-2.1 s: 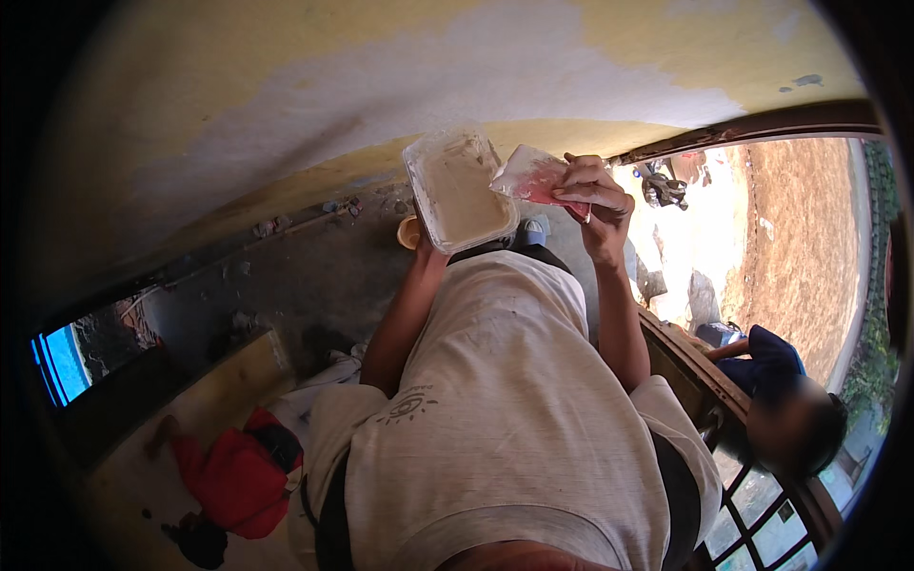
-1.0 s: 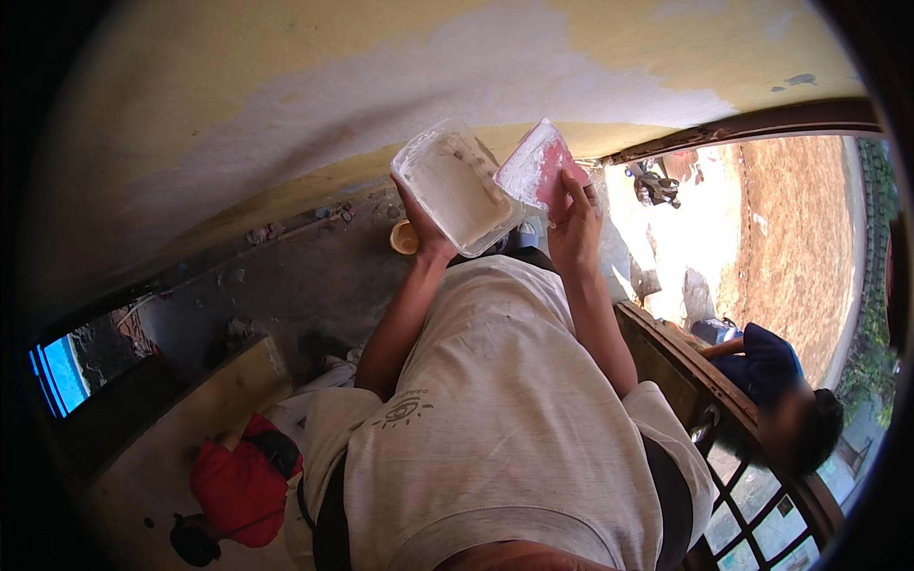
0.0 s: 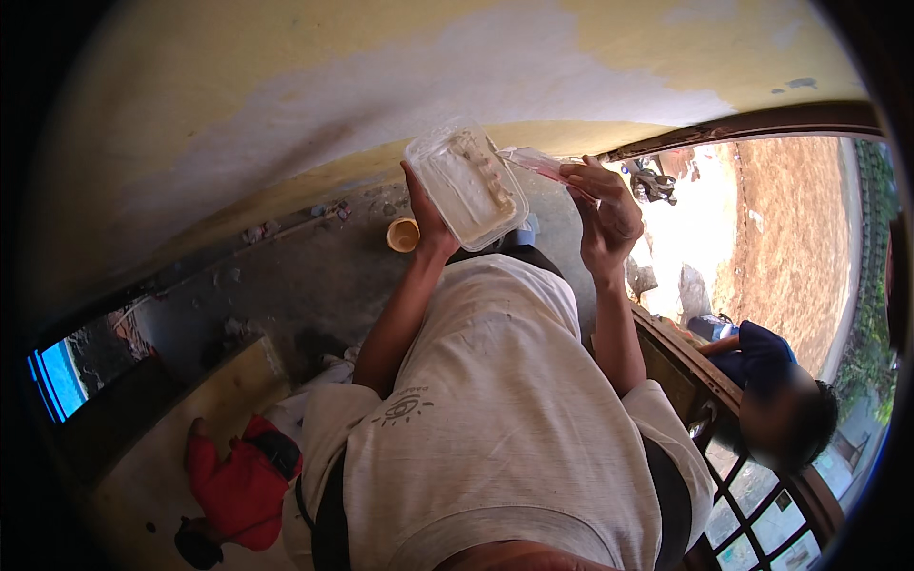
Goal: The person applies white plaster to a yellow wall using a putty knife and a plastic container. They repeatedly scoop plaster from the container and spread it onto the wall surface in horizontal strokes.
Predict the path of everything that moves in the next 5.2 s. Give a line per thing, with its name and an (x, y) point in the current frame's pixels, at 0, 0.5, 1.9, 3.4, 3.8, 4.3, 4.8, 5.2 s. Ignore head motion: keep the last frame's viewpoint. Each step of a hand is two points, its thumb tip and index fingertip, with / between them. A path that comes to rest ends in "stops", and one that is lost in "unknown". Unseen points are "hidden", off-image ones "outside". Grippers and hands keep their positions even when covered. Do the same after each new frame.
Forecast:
clear plastic plaster container: (466, 186) (458, 178) (466, 192) (463, 188) (446, 198) (451, 192) (429, 194) (399, 199)
red putty knife: (546, 167) (503, 195) (595, 138) (648, 60) (616, 96) (566, 149) (618, 116) (704, 3)
left hand: (400, 164)/(451, 145) (402, 163)/(452, 142) (415, 169)/(464, 151) (410, 179)/(447, 151) (398, 190)/(433, 166) (399, 176)/(440, 154) (380, 176)/(420, 155) (354, 187)/(392, 164)
right hand: (571, 191)/(573, 179) (518, 230)/(515, 219) (620, 162)/(623, 153) (672, 78)/(667, 76) (637, 117)/(632, 110) (583, 198)/(577, 160) (627, 129)/(631, 118) (741, 23)/(725, 12)

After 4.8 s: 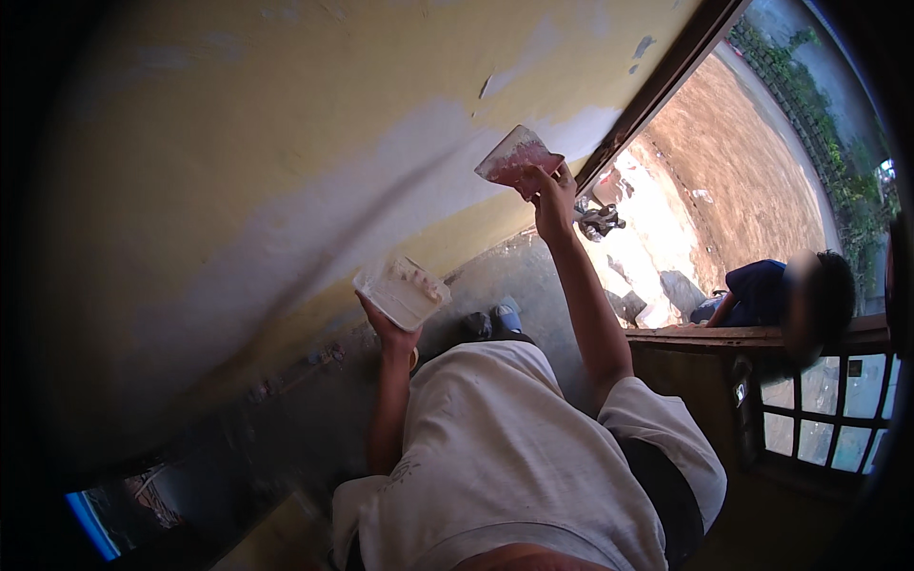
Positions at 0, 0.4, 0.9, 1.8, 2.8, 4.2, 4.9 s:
clear plastic plaster container: (403, 291) (380, 304) (378, 314) (372, 332) (371, 328) (394, 309) (421, 285)
red putty knife: (518, 161) (521, 39) (496, 106) (521, 46) (451, 115) (461, 223) (461, 194)
left hand: (358, 288)/(385, 262) (339, 304)/(365, 277) (337, 314)/(362, 287) (332, 335)/(355, 307) (330, 329)/(355, 301) (355, 316)/(374, 288) (383, 298)/(399, 265)
right hand: (528, 166)/(529, 158) (549, 35)/(536, 36) (518, 96)/(507, 98) (544, 58)/(529, 67) (443, 138)/(453, 116) (468, 222)/(460, 225) (480, 180)/(469, 186)

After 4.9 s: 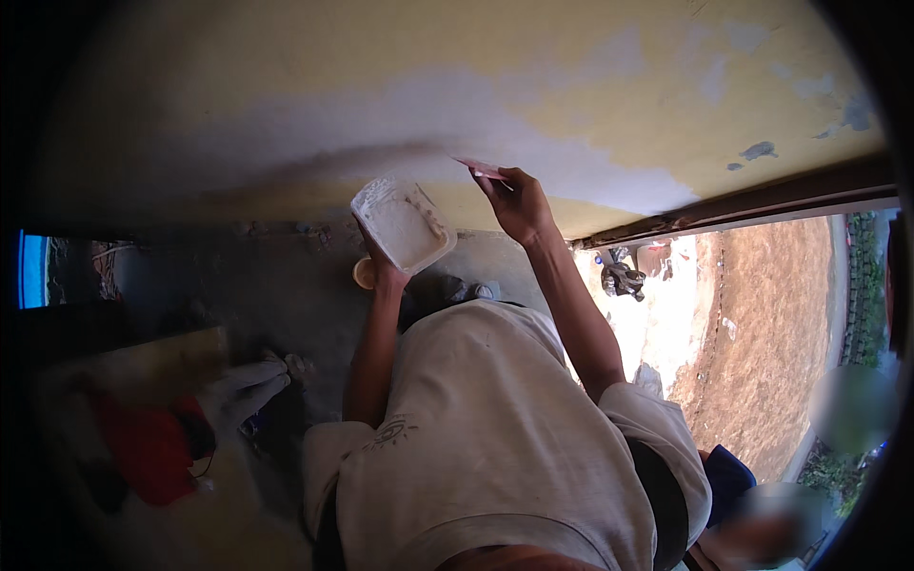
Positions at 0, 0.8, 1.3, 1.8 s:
clear plastic plaster container: (403, 226) (444, 246) (446, 241) (444, 249)
red putty knife: (483, 168) (466, 232) (447, 239) (465, 232)
left hand: (361, 216)/(396, 196) (407, 224)/(453, 211) (421, 229)/(448, 206) (414, 228)/(448, 205)
right hand: (509, 166)/(495, 165) (484, 227)/(481, 219) (457, 235)/(460, 222) (480, 232)/(486, 224)

